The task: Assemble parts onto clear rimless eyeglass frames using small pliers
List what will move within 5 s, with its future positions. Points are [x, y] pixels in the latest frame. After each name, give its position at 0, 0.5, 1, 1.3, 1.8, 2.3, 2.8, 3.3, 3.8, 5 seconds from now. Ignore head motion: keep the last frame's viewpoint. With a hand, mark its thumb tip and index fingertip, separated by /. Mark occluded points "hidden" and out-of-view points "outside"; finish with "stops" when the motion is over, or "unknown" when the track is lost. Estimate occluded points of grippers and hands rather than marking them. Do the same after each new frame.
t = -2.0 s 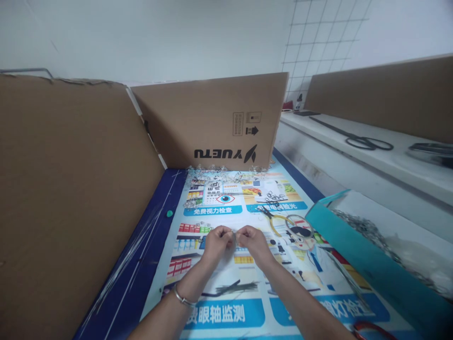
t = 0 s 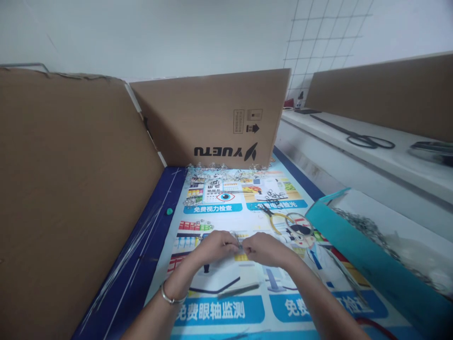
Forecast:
bunch of bent thin wires: [238, 245] [238, 241] [233, 239] [233, 239] [233, 238] [234, 239] [232, 237] [233, 236] [237, 245] [233, 239]
left hand: [235, 248]/[242, 252] [230, 245]/[234, 249] [227, 233]/[233, 235] [230, 233]/[232, 233] [232, 231]/[233, 231] [230, 234]/[232, 238] [228, 230]/[228, 234] [229, 229]/[230, 234] [235, 249]/[238, 254] [227, 235]/[233, 238]
right hand: [254, 254]/[253, 258] [250, 244]/[248, 248] [241, 238]/[239, 240] [238, 235]/[238, 235] [237, 231]/[239, 233] [239, 236]/[239, 239] [253, 295]/[248, 279] [254, 283]/[252, 289] [256, 269]/[253, 273] [242, 238]/[239, 241]

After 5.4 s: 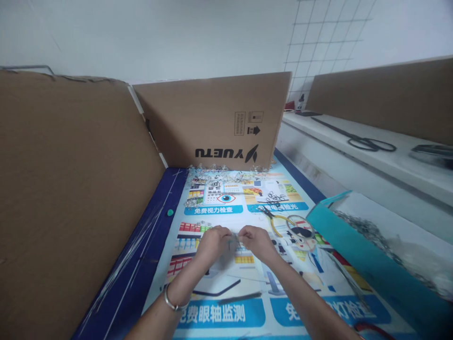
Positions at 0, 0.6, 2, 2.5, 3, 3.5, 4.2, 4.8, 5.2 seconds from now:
left hand: [228, 237]/[234, 240] [233, 236]/[233, 238] [232, 252]/[234, 255] [236, 275]/[235, 280] [232, 267]/[235, 266] [231, 255]/[233, 260] [229, 250]/[233, 253] [228, 242]/[231, 246] [229, 239]/[235, 239]
right hand: [242, 238]/[240, 240] [238, 236]/[240, 237] [257, 276]/[254, 273] [260, 260]/[257, 257] [254, 263]/[253, 266] [251, 254]/[248, 258] [248, 248]/[245, 252] [245, 240]/[241, 244] [239, 237]/[236, 237]

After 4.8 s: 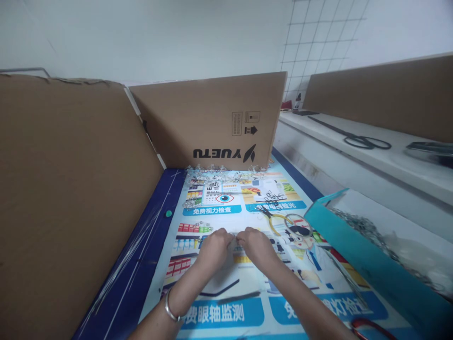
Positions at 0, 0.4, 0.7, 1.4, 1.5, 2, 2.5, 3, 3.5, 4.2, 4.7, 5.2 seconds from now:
small clear piece with thin wire: hidden hidden hidden hidden hidden hidden hidden hidden [218, 230] [207, 226] [221, 217] [215, 220]
left hand: [227, 242]/[230, 246] [227, 239]/[234, 239] [232, 239]/[232, 239] [230, 240]/[230, 240] [230, 241]/[230, 242] [226, 238]/[226, 242] [226, 242]/[228, 236] [227, 239]/[228, 238] [217, 229]/[219, 227] [201, 228]/[200, 228] [216, 218]/[214, 219] [208, 218]/[205, 220]
right hand: [244, 240]/[240, 244] [237, 237]/[234, 237] [236, 233]/[235, 233] [237, 235]/[235, 238] [237, 235]/[236, 240] [239, 233]/[236, 237] [240, 241]/[234, 237] [239, 241]/[234, 236] [239, 233]/[237, 237] stops

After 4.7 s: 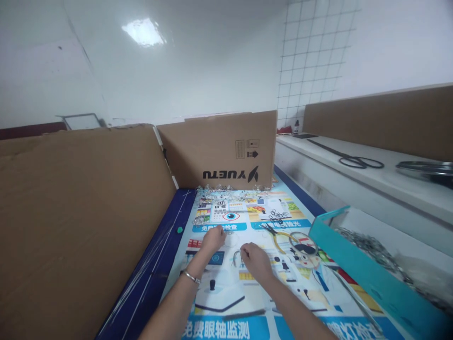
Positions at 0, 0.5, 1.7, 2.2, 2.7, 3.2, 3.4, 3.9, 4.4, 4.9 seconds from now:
bunch of bent thin wires: [236, 257] [236, 256] [236, 256] [236, 256] [236, 257] [237, 257] [237, 255] [241, 256] [238, 265] [236, 269]
small clear piece with thin wire: [227, 234] [221, 237] hidden [226, 238] [225, 236] [225, 236] [234, 240] [240, 250] [241, 254] [241, 254]
left hand: [222, 235]/[221, 236] [215, 234]/[213, 237] [233, 247]/[231, 234] [219, 245]/[220, 236] [215, 237]/[223, 228] [217, 231]/[224, 228] [230, 244]/[233, 244] [236, 252]/[237, 254] [233, 260]/[237, 263] [231, 261]/[233, 265]

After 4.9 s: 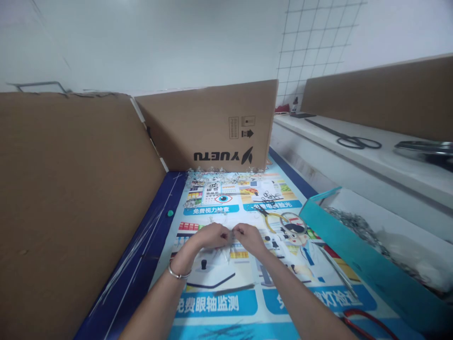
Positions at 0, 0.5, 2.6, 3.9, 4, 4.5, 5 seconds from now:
yellow-handled pliers: [271, 217] [271, 217] [271, 217] [278, 223] [279, 225] [248, 222] [249, 225]
red-handled scissors: [352, 318] [352, 318] [342, 331] [310, 273] stops
small clear piece with thin wire: [232, 235] [232, 235] [226, 216] [226, 214] [226, 214] [218, 213] [217, 214]
left hand: [222, 243]/[225, 246] [223, 242]/[228, 246] [225, 214]/[223, 217] [224, 212]/[221, 217] [223, 211]/[221, 216] [216, 209]/[215, 213] [216, 208]/[215, 212]
right hand: [238, 232]/[234, 235] [237, 233]/[233, 235] [335, 317]/[329, 318] [286, 223]/[278, 220] [282, 222]/[278, 223] [247, 223]/[250, 226] [242, 225]/[240, 226]

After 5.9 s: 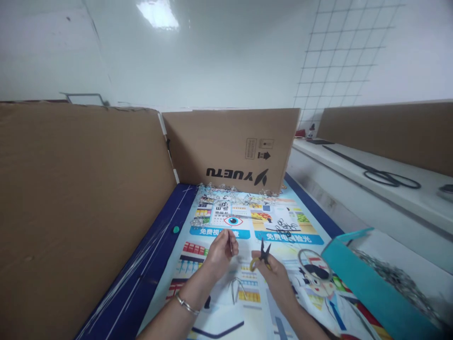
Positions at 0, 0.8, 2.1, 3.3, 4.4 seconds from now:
yellow-handled pliers: [262, 259] [278, 252] [263, 257] [259, 263] [263, 262]
small clear piece with thin wire: [233, 246] [232, 245] [228, 246] [239, 259] [242, 259]
left hand: [227, 230]/[232, 237] [228, 230]/[234, 235] [221, 227]/[224, 233] [239, 239]/[242, 249] [242, 243]/[242, 252]
right hand: [257, 259]/[254, 255] [268, 253]/[271, 255] [263, 261]/[260, 252] [259, 263]/[258, 252] [265, 258]/[263, 253]

